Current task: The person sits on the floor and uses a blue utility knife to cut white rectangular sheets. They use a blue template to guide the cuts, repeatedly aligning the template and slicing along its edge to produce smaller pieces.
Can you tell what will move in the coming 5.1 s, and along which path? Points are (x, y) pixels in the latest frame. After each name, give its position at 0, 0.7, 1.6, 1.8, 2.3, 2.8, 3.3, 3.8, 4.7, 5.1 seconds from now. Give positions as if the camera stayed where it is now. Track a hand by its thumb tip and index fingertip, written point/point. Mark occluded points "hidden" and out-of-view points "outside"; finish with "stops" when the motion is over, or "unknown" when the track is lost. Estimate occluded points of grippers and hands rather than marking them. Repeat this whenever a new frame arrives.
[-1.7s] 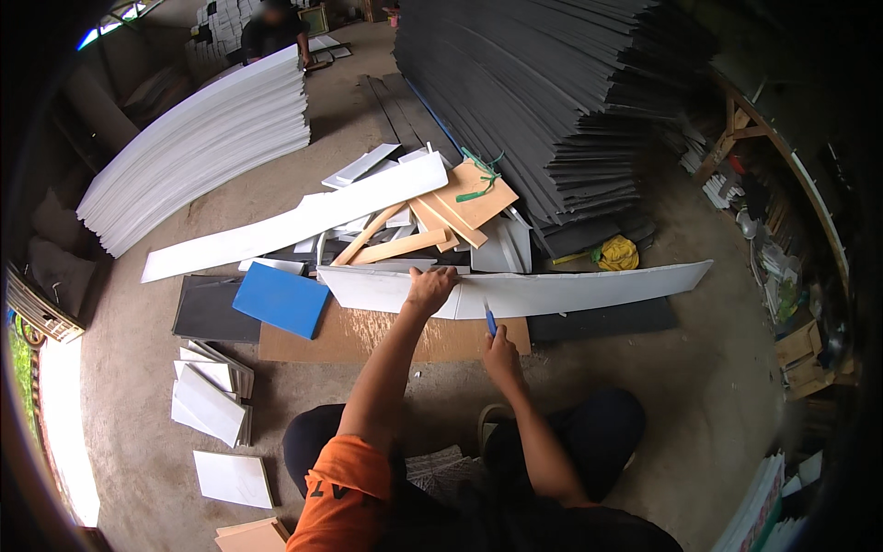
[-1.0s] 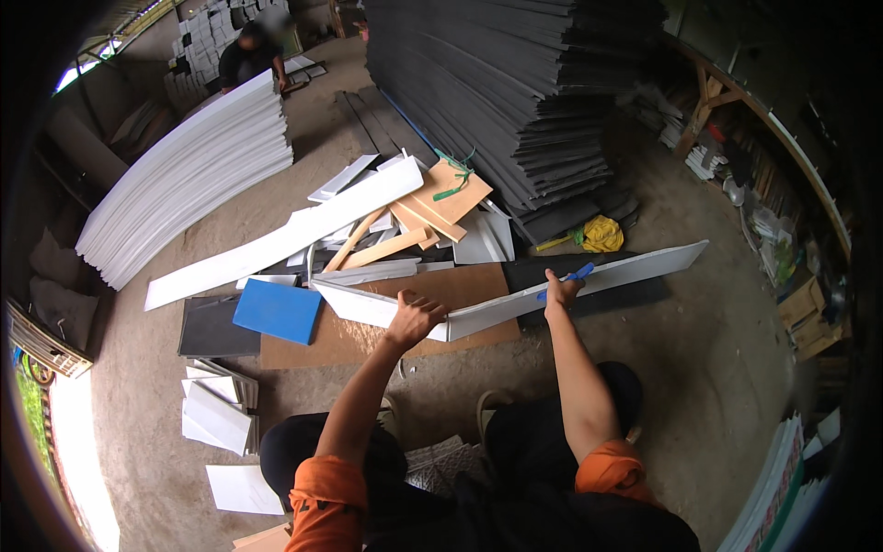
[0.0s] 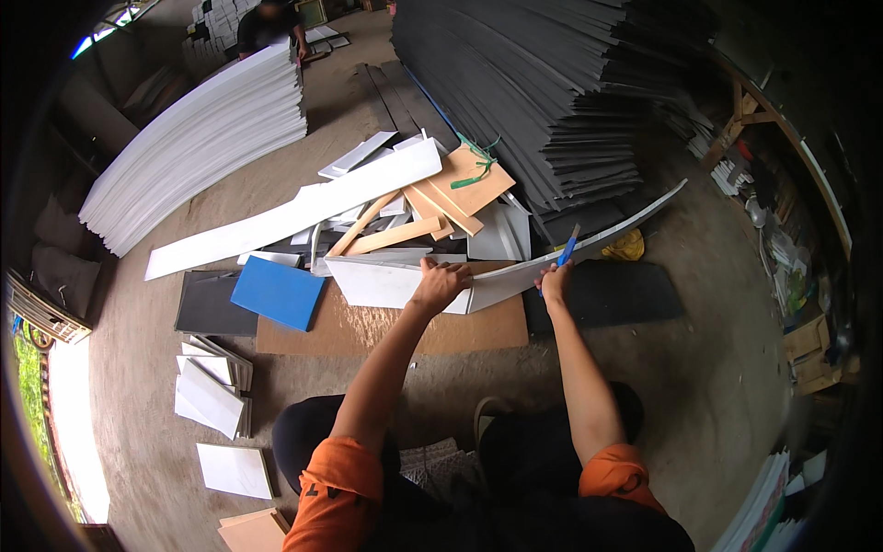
blue utility knife: (567, 251) (482, 302) (477, 294) (478, 294) (480, 302) (473, 308) (481, 322) (492, 236) (417, 199) (385, 217)
long white sheet: (538, 268) (546, 263) (543, 266) (545, 268) (549, 269) (543, 274) (545, 275) (592, 247) (578, 287) (578, 287)
white rectangular sheet piece: hidden hidden hidden hidden hidden hidden hidden (414, 285) (362, 299) (317, 301)
left hand: (470, 284)/(466, 273) (465, 277)/(460, 270) (460, 283)/(467, 275) (460, 282)/(465, 273) (463, 289)/(466, 280) (477, 289)/(472, 277) (477, 290)/(475, 280) (412, 251)/(402, 239) (345, 242)/(327, 223) (271, 274)/(250, 269)
right hand: (550, 262)/(557, 259) (483, 311)/(491, 315) (474, 300)/(482, 310) (475, 300)/(484, 308) (474, 303)/(483, 313) (469, 315)/(478, 325) (478, 326)/(486, 332) (490, 241)/(498, 249) (401, 229)/(412, 214) (376, 237)/(385, 232)

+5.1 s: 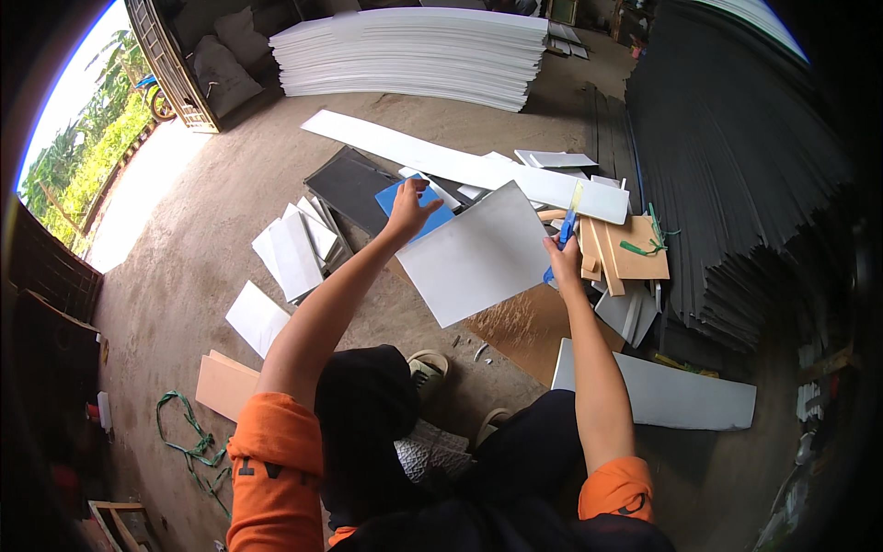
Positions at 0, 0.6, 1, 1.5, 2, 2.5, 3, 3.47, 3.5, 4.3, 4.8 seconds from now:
blue utility knife: (566, 229) (563, 294) (552, 292) (528, 275) (529, 290) (529, 306) stops
blue rectangular template: (425, 211) (420, 221) (420, 208) (421, 248) (437, 301) (452, 292) stops
white rectangular sheet piece: (477, 254) (493, 288) (450, 238) stops
narrow white offcut strip: (527, 257) (527, 257) (527, 257) (527, 257) (527, 257) (499, 229) (512, 237) stops
left hand: (443, 202)/(425, 184) (432, 260)/(408, 271) (429, 243)/(407, 245) (347, 232)/(348, 230) (385, 273)/(375, 264) (403, 282)/(388, 270) (402, 289)/(396, 278) stops
right hand: (545, 239)/(555, 241) (556, 312)/(558, 313) (545, 310)/(548, 312) (528, 299)/(535, 294) (527, 283)/(535, 265) (523, 246)/(536, 231) (518, 299)/(524, 291) stops

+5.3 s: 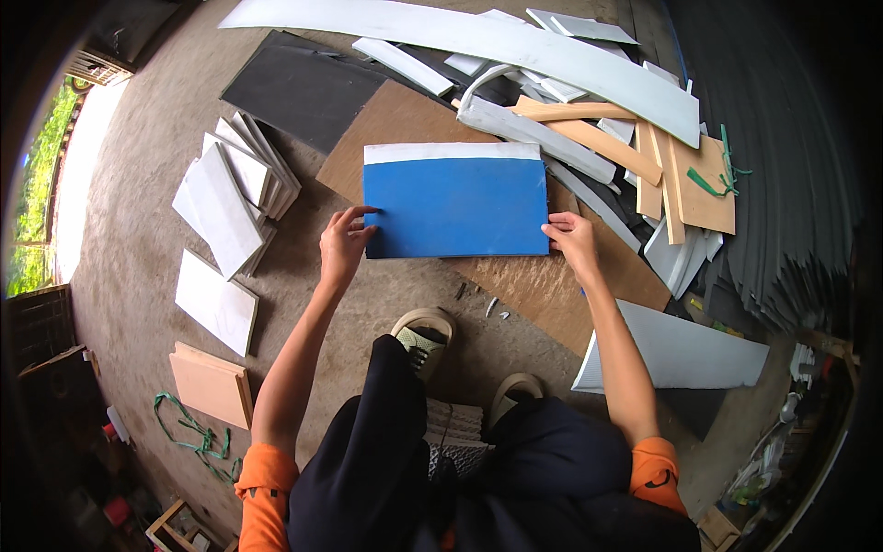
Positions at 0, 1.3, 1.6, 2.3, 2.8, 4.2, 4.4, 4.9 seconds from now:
blue utility knife: (578, 276) (578, 276) (578, 276) (578, 276) (578, 276) (562, 214) (497, 192) (455, 172)
blue rectangular template: (457, 208) (458, 206) (457, 209) (457, 207) (459, 198) (391, 205) (393, 205) (398, 199)
white rectangular sheet piece: (453, 152) (453, 152) (453, 152) (447, 151) (448, 139) (447, 190) (445, 189) (459, 218)
left hand: (379, 233)/(370, 202) (495, 270)/(484, 202) (506, 261)/(505, 204) (384, 220)/(358, 210) (396, 230)/(392, 227) (364, 217)/(361, 218) (370, 217)/(341, 216) (377, 218)/(347, 206)
right hand: (544, 227)/(548, 219) (543, 227)/(548, 220) (540, 228)/(547, 222) (540, 216)/(552, 205) (546, 216)/(557, 204) (554, 224)/(548, 225) (480, 209)/(489, 214) (448, 208)/(459, 194)

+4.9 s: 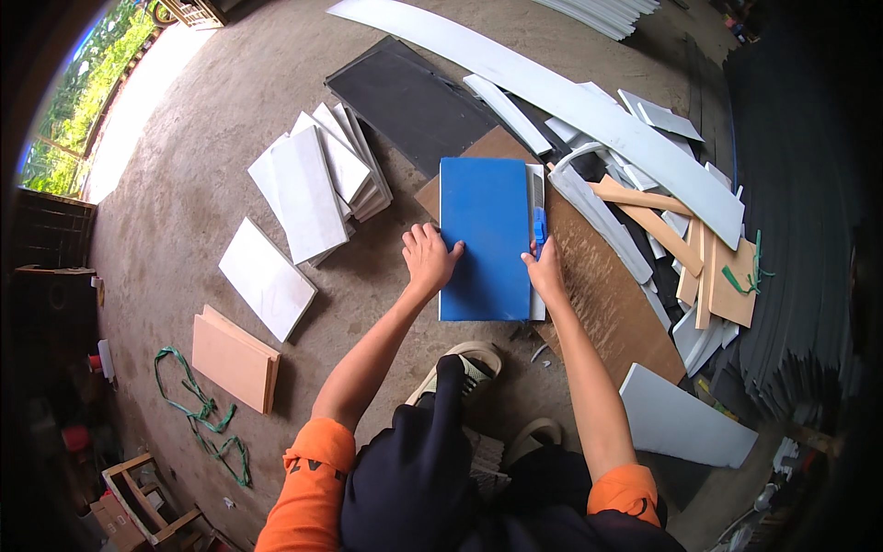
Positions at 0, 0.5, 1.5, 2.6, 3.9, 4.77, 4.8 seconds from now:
blue utility knife: (539, 228) (538, 228) (546, 227) (551, 229) (564, 223) (558, 220) (561, 216)
white rectangular sheet piece: (537, 269) (535, 231) (537, 226) (527, 225) (554, 231) stops
left hand: (458, 249)/(432, 229) (454, 218)/(472, 149) (460, 327)/(455, 269) (450, 327)/(445, 277) (487, 266)/(498, 192) (504, 316)/(522, 259) (507, 314)/(525, 257)
right hand: (522, 257)/(535, 247) (521, 254)/(534, 246) (524, 256)/(537, 248) (530, 258)/(542, 246) (556, 225)/(549, 248) (554, 227)/(559, 232) (555, 222)/(561, 226)

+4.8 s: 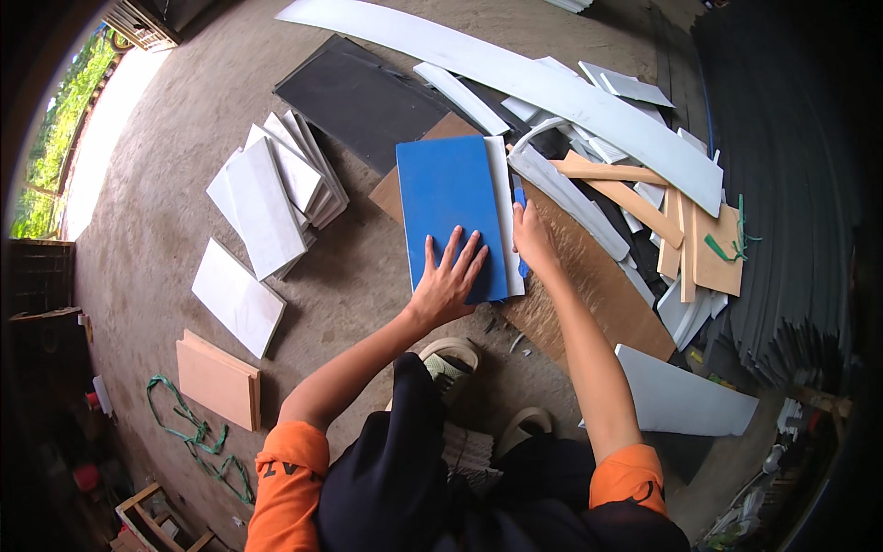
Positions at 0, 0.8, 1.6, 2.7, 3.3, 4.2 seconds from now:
blue utility knife: (520, 200) (510, 209) (511, 313) (512, 316) (516, 289) (512, 318)
left hand: (475, 309)/(485, 248) (466, 278)/(475, 196) (459, 272)/(463, 188) (460, 274)/(462, 185) (454, 275)/(454, 186) (459, 274)/(461, 185)
right hand: (514, 207)/(523, 210) (494, 185)/(495, 197) (514, 311)/(520, 310) (502, 271)/(505, 269) (515, 292)/(521, 302) (502, 269)/(504, 267)

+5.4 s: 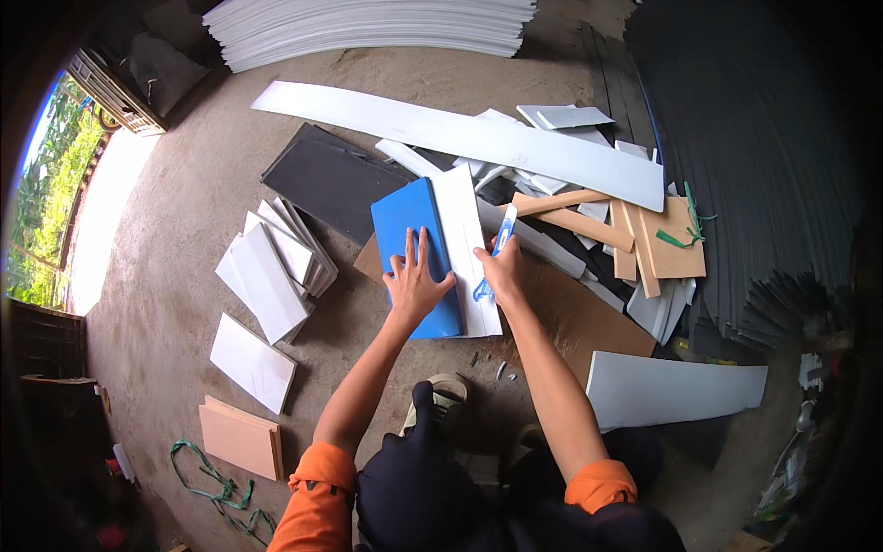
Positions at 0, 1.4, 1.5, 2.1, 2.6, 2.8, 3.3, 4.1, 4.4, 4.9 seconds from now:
blue utility knife: (502, 239) (654, 292) (628, 286) (610, 292) (601, 290) (603, 289) (598, 301) (589, 314) (576, 305) (554, 318)
white rectangular sheet piece: (464, 248) (553, 315) (546, 314) (548, 325) (553, 335) (549, 331) (553, 333) (554, 325) (555, 333) (558, 318)
left hand: (450, 280)/(421, 233) (580, 264)/(591, 240) (572, 260)/(578, 239) (589, 264)/(593, 234) (592, 283)/(601, 262) (582, 281)/(586, 259) (585, 295)/(591, 274) (597, 293)/(586, 269) (602, 301)/(595, 278) (599, 298)/(592, 275)
right hand: (476, 249)/(496, 240) (656, 293)/(642, 299) (623, 292)/(619, 300) (605, 306)/(612, 305) (599, 302)/(606, 302) (602, 306)/(607, 305) (596, 324)/(605, 312) (587, 332)/(591, 327) (572, 320)/(578, 318) (547, 325)/(557, 325)

